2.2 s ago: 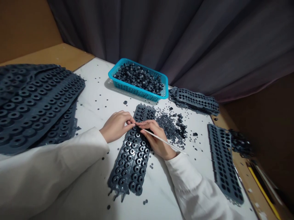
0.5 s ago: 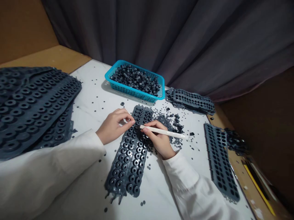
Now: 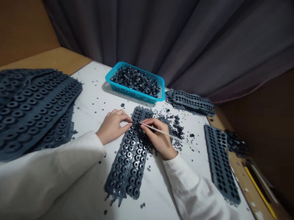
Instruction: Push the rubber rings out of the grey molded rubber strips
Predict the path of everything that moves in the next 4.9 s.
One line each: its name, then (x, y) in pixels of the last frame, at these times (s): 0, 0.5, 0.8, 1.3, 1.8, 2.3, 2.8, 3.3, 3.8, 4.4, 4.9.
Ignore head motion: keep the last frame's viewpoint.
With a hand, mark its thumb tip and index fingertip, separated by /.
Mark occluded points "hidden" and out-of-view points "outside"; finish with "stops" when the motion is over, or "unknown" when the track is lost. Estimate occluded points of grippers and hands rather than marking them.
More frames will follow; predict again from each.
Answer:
thin white stick tool: (165, 134) (163, 130) (164, 131) (161, 139) (161, 140) (170, 134) (166, 128) (163, 129) (163, 129) (163, 128) (164, 132)
right hand: (142, 125)/(143, 126) (141, 126)/(143, 128) (141, 127)/(144, 128) (143, 128)/(142, 132) (143, 127)/(143, 129) (149, 121)/(151, 124) (144, 121)/(143, 118) (142, 124)/(139, 124) (142, 124)/(139, 124) (142, 123)/(139, 121) (141, 127)/(139, 126)

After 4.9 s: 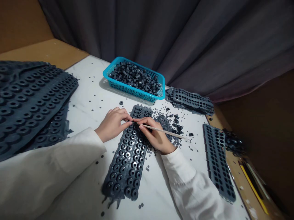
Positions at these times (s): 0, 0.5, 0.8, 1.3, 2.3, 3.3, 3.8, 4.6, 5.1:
thin white stick tool: (164, 131) (162, 136) (159, 142) (168, 130) (160, 133) (164, 122) (156, 126) (160, 117) (155, 123)
left hand: (132, 121)/(132, 122) (132, 121)/(131, 123) (132, 121)/(131, 123) (132, 121)/(132, 121) (129, 119)/(133, 115) stops
right hand: (140, 126)/(138, 126) (140, 126)/(136, 126) (139, 126)/(135, 128) (147, 119)/(144, 117) (138, 125)/(139, 125) (144, 113)/(145, 114) (137, 118)/(139, 120) (143, 113)/(145, 115) (139, 113)/(138, 115)

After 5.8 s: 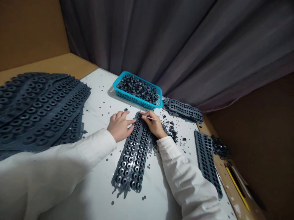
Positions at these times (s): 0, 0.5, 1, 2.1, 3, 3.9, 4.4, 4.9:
thin white stick tool: (157, 120) (164, 125) (182, 126) (170, 143) (172, 144) (170, 144) (172, 148) (172, 143)
left hand: (133, 125)/(136, 120) (133, 125)/(136, 120) (134, 117)/(133, 116) (146, 125)/(145, 120) (145, 128)/(144, 125) (145, 126)/(144, 126) (145, 127)/(144, 124) (145, 126)/(145, 121)
right hand: (142, 116)/(144, 118) (151, 114)/(151, 117) (165, 122)/(167, 127) (152, 131)/(153, 132) (154, 132)/(154, 133) (151, 133)/(153, 133) (152, 134)/(154, 134) (153, 132)/(155, 133)

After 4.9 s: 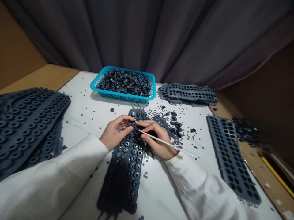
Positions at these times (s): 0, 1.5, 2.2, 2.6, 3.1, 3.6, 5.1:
thin white stick tool: (167, 144) (165, 150) (166, 149) (168, 148) (166, 149) stops
left hand: (134, 127)/(134, 121) (135, 126)/(130, 123) (135, 127)/(131, 123) (135, 126)/(134, 121) (130, 118)/(128, 112) (129, 119)/(131, 113) (138, 129)/(135, 126)

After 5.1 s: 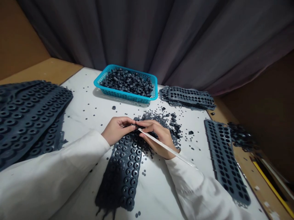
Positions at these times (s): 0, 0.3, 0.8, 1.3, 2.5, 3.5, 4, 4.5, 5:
thin white stick tool: (165, 147) (168, 145) (170, 143) (166, 149) (171, 137) (167, 141) (167, 144) (162, 149) (165, 147)
left hand: (139, 127)/(137, 124) (140, 128)/(138, 124) (139, 126)/(137, 126) (139, 127)/(137, 127) (138, 124)/(135, 119) stops
right hand: (141, 135)/(143, 135) (143, 133)/(145, 134) (144, 132)/(146, 132) (143, 134)/(144, 134) (147, 128)/(148, 129) (145, 129)/(146, 129) (143, 130)/(145, 130) stops

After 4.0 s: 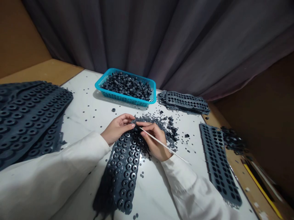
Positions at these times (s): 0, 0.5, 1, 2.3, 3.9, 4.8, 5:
grey molded rubber strip with rings: (122, 161) (121, 161) (121, 161) (121, 161) (122, 161) (124, 149) (127, 133)
thin white stick tool: (164, 145) (160, 150) (163, 149) (164, 148) (174, 143) (170, 157) (149, 170)
left hand: (137, 125)/(134, 120) (138, 125)/(133, 120) (138, 125)/(133, 120) (138, 125)/(132, 121) (137, 124)/(136, 110) (129, 97)/(127, 95) (130, 72)/(122, 70)
right hand: (142, 132)/(144, 132) (141, 133)/(141, 134) (142, 133)/(142, 133) (143, 131)/(143, 132) (156, 127)/(153, 128) (150, 137)/(148, 138) (133, 154)/(144, 145)

